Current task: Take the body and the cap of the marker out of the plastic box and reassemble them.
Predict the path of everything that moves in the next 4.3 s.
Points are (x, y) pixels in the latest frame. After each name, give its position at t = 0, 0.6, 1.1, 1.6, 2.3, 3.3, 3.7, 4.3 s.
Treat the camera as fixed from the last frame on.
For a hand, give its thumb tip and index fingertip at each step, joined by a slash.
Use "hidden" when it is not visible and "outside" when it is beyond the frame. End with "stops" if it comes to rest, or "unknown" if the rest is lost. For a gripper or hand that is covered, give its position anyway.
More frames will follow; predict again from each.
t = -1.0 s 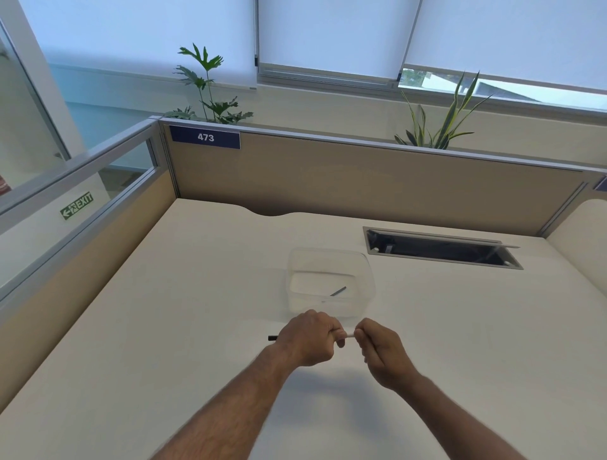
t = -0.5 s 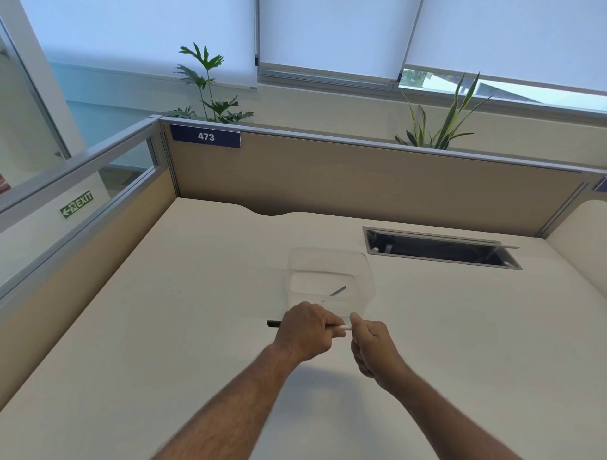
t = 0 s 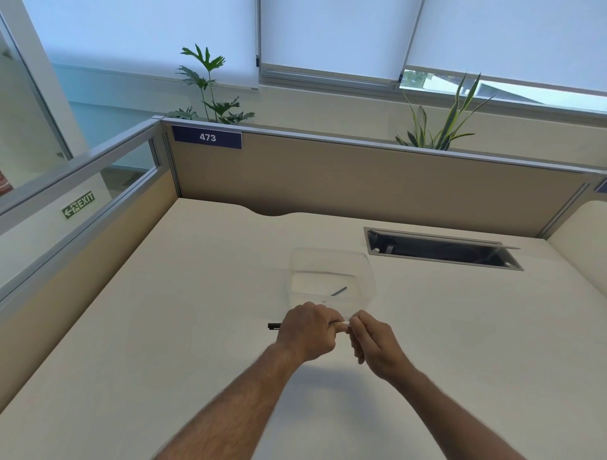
white marker with black cap: (317, 325) (316, 323) (331, 324) (358, 328) (375, 329) (367, 326) (367, 330) (352, 351)
left hand: (343, 320)/(338, 330) (343, 327)/(337, 328) (349, 318)/(340, 318) (343, 364)/(313, 318) (322, 375)/(284, 324) stops
right hand: (354, 316)/(354, 338) (350, 312)/(361, 344) (345, 315)/(343, 308) (369, 298)/(363, 298) (386, 288)/(385, 322) (369, 293)/(356, 301) (367, 326)/(377, 327) (361, 376)/(368, 380)

